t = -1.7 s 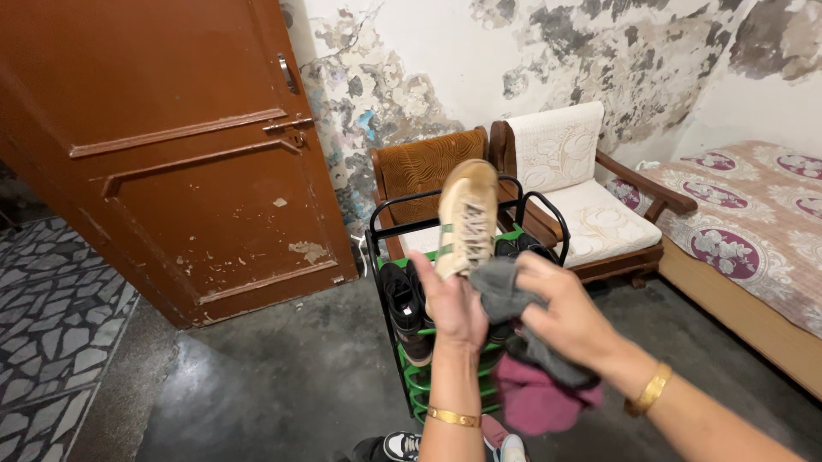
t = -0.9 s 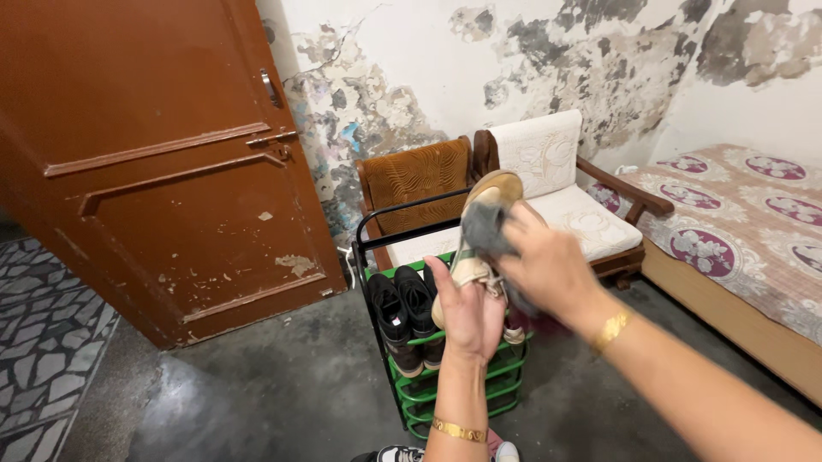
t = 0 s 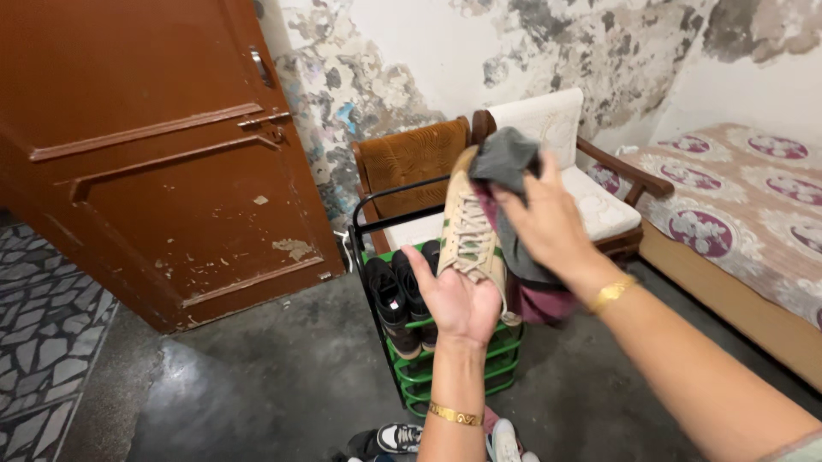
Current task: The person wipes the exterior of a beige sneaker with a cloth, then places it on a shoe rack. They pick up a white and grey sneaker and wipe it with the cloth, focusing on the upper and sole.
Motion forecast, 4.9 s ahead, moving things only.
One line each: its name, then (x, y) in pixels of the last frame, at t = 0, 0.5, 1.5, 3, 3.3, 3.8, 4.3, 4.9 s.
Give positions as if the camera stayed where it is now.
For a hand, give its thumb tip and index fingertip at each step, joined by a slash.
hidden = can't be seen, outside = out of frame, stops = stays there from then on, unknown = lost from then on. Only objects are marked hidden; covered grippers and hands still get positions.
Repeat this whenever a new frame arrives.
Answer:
beige sneaker with green stripes: (470, 234) (427, 232) (452, 229) (462, 220) (446, 220) (454, 220) (438, 235) (452, 258)
grey and pink cloth: (516, 218) (489, 346) (517, 265) (523, 247) (501, 267) (525, 269) (510, 346) (489, 276)
left hand: (404, 245)/(468, 207) (361, 261)/(415, 219) (383, 254)/(437, 211) (403, 239)/(452, 202) (388, 250)/(434, 206) (383, 249)/(442, 204) (475, 258)/(486, 253) (516, 276)/(508, 243)
right hand: (505, 188)/(505, 166) (483, 316)/(470, 288) (521, 222)/(511, 190) (509, 201)/(512, 170) (488, 227)/(490, 204) (517, 229)/(518, 206) (508, 298)/(492, 268) (493, 285)/(481, 260)

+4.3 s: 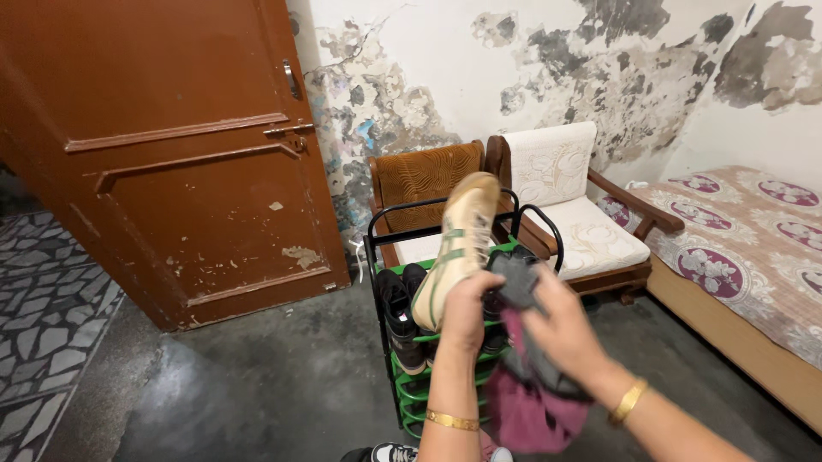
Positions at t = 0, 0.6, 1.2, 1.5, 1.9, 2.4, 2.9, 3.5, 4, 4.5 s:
beige sneaker with green stripes: (460, 246) (473, 269) (479, 261) (488, 271) (469, 269) (474, 275) (490, 270) (503, 261) (466, 241) (462, 234)
grey and pink cloth: (527, 357) (514, 286) (527, 334) (558, 266) (509, 296) (501, 246) (546, 248) (568, 261) (510, 327) (503, 257)
left hand: (495, 271)/(504, 268) (535, 291)/(528, 259) (528, 287)/(521, 256) (531, 281)/(520, 238) (519, 280)/(507, 246) (530, 274)/(523, 250) (533, 285)/(528, 256) (526, 274)/(538, 268) (416, 245)/(468, 218) (410, 242)/(456, 212)
right hand: (527, 310)/(513, 280) (517, 295)/(507, 270) (517, 325)/(506, 299) (526, 231)/(526, 206) (504, 297)/(497, 266) (503, 265)/(502, 240) (532, 221)/(530, 198) (555, 203)/(554, 177) (501, 284)/(484, 259) (490, 247)/(491, 224)

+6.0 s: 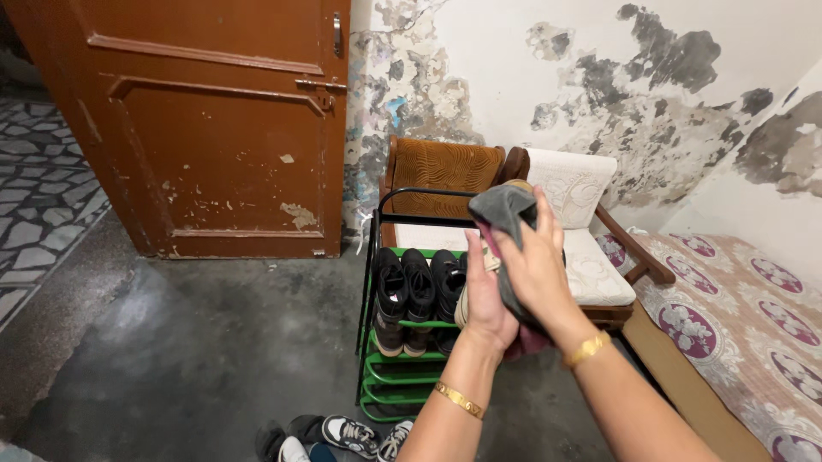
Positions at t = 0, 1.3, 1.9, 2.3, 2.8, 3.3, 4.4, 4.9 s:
beige sneaker with green stripes: (485, 263) (492, 287) (538, 237) (570, 259) (591, 313) (580, 348) (560, 335) (544, 337)
grey and pink cloth: (506, 244) (525, 233) (555, 316) (560, 388) (566, 428) (572, 432) (550, 371) (542, 381)
left hand: (468, 235)/(522, 217) (511, 246)/(539, 234) (469, 237)/(523, 217) (514, 263)/(555, 244) (592, 361)/(593, 343) (542, 352)/(541, 328) (523, 341)/(525, 339) (515, 343)/(514, 344)
right hand: (499, 237)/(498, 214) (521, 240)/(530, 215) (568, 288)/(559, 269) (579, 344)/(559, 333) (599, 386)/(580, 376) (592, 395)/(568, 391) (559, 344)/(548, 339) (548, 349)/(534, 352)

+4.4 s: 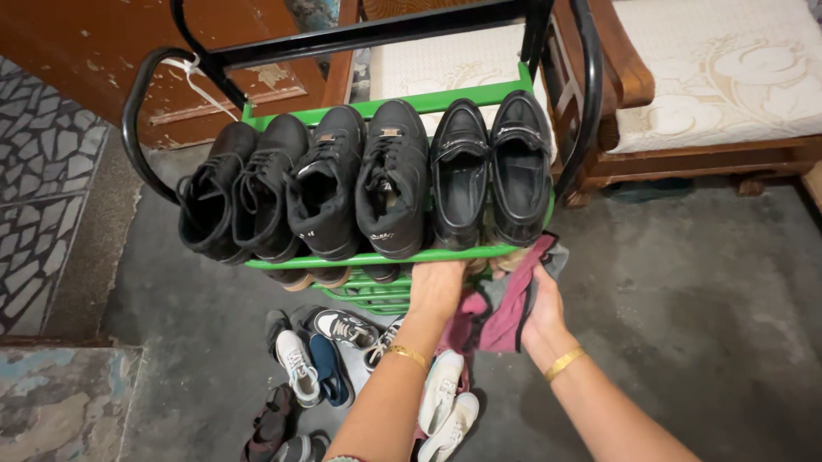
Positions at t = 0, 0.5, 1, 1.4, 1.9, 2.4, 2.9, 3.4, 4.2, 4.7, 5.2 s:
beige sneaker with green stripes: (509, 261) (495, 254) (458, 246) stops
grey and pink cloth: (511, 302) (507, 306) (503, 290) (490, 281) (493, 287) (496, 329) (485, 361) (461, 429) outside outside outside
white and grey sneaker: (344, 327) (344, 327) (344, 327) (344, 327) (344, 327) (344, 327) (344, 327) (344, 327) (267, 237) (293, 280) outside
beige sneaker with green stripes: hidden (446, 253) (434, 234) (405, 257) (363, 295) hidden hidden hidden hidden hidden hidden
left hand: (461, 263)/(468, 256) (458, 260)/(458, 259) (458, 273)/(452, 234) (449, 268)/(446, 249) (460, 272)/(453, 244) (465, 290)/(461, 269) (443, 302)/(438, 278) (435, 345)/(408, 309) (345, 294)/(313, 278) (273, 361)/(282, 359) outside
right hand: (529, 254)/(512, 247) (519, 256)/(499, 260) (512, 245)/(490, 252) (496, 230)/(470, 247) (504, 239)/(477, 239) (523, 278)/(492, 268) (515, 300)/(473, 280) (496, 379)/(458, 348) (469, 427)/(409, 404) (564, 438)/(477, 383) outside/(598, 459)

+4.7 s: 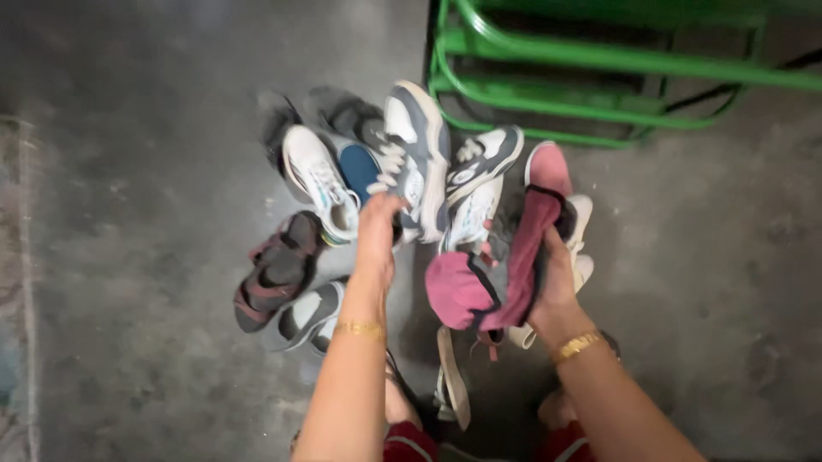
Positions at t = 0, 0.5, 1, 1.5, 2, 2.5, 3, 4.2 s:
grey and pink cloth: (507, 267) (570, 324) (597, 335) (577, 314) (565, 305) (586, 320) (557, 319) (562, 385)
white and grey sneaker: (411, 160) (526, 265) (547, 265) (522, 253) (516, 235) (537, 232) (518, 224) (454, 226)
left hand: (397, 204)/(400, 205) (483, 317)/(491, 309) (484, 315)/(488, 299) (473, 290)/(476, 290) (476, 283)/(484, 273) (463, 274)/(490, 246) (478, 228)/(485, 221) (449, 243)/(468, 220)
right hand: (545, 214)/(506, 204) (606, 286)/(571, 272) (627, 284)/(602, 244) (578, 262)/(588, 202) (585, 246)/(582, 207) (618, 256)/(613, 210) (594, 246)/(592, 201) (677, 274)/(597, 244)

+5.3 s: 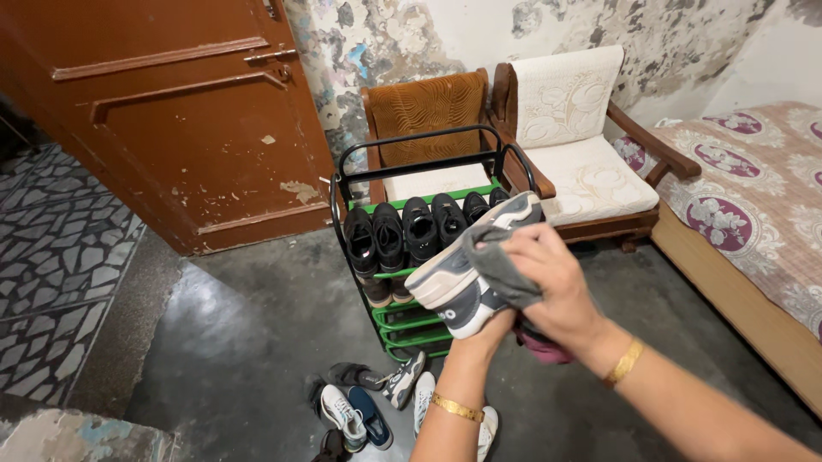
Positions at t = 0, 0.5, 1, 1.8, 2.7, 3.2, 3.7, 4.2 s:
grey and pink cloth: (511, 276) (519, 271) (499, 243) (536, 181) (510, 217) (465, 202) (523, 195) (507, 306)
white and grey sneaker: (465, 272) (466, 273) (463, 250) (478, 229) (441, 231) (445, 255) (470, 225) (447, 205)
left hand: (522, 266)/(515, 240) (521, 258)/(517, 235) (495, 233)/(502, 221) (466, 243)/(475, 233) (428, 231)/(429, 216) (470, 241)/(472, 228) (464, 236)/(464, 217) (424, 225)/(437, 199)
right hand: (500, 282)/(489, 255) (528, 281)/(498, 258) (489, 270)/(500, 211) (528, 164)/(543, 118) (505, 202)/(507, 158) (452, 194)/(469, 151) (518, 126)/(513, 113) (510, 257)/(484, 247)

